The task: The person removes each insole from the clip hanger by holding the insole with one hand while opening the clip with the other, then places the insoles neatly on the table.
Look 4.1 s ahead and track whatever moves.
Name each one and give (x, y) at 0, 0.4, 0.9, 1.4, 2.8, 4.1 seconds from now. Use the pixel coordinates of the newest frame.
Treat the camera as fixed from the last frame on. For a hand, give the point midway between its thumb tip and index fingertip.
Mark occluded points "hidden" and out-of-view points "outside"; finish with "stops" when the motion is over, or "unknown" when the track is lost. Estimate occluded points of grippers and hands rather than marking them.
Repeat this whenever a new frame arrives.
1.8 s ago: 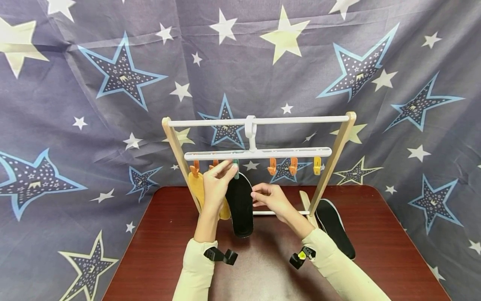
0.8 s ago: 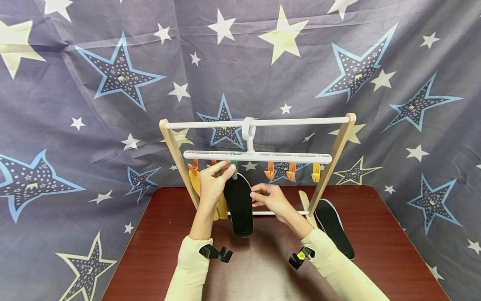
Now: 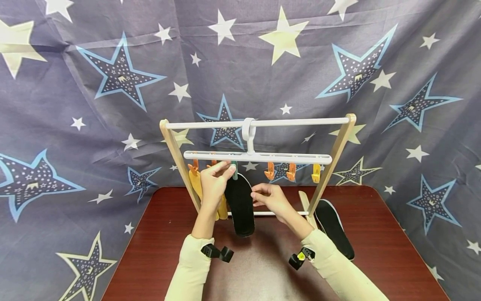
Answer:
black insole: (240, 204) (241, 203) (243, 203) (245, 203) (253, 203) (275, 198)
right hand: (245, 193) (245, 192) (246, 192) (248, 193) (258, 192) (280, 187)

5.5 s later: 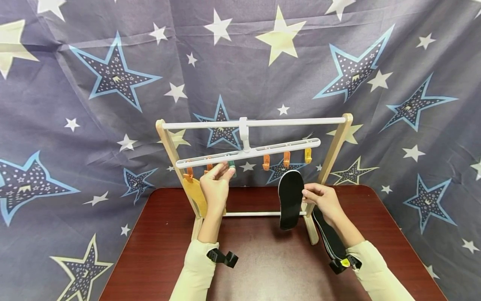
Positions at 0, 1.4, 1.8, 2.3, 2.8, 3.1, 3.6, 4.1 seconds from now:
black insole: (291, 199) (329, 199) (335, 204) (336, 210) (335, 217) (335, 221) (333, 223) (332, 226)
right hand: (295, 190) (329, 188) (335, 192) (335, 199) (336, 204) (335, 207) (333, 209) (331, 210)

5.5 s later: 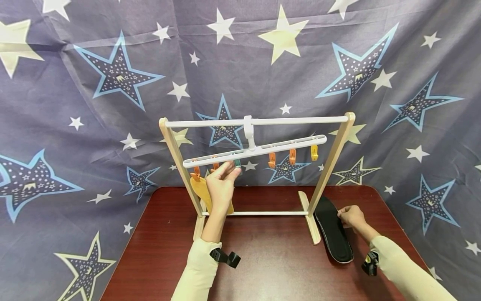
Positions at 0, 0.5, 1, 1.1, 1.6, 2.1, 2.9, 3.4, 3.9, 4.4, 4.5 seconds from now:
right hand: (331, 215) (331, 216) (332, 217) (333, 218) (334, 217) (334, 217) (334, 218) (334, 218) (334, 218) (329, 208) (325, 205)

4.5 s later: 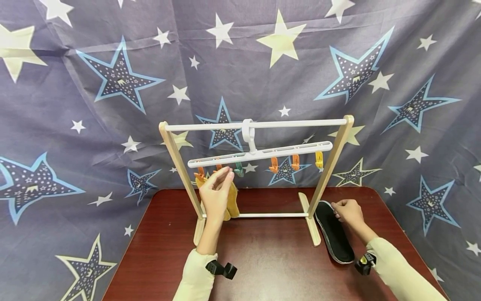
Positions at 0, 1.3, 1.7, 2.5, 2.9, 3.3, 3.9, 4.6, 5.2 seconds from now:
left hand: (224, 169) (214, 169) (214, 171) (214, 166) (216, 167) (216, 167) (218, 169) stops
right hand: (325, 206) (283, 186) (262, 187) (238, 190) (232, 190) (234, 188) (236, 190) stops

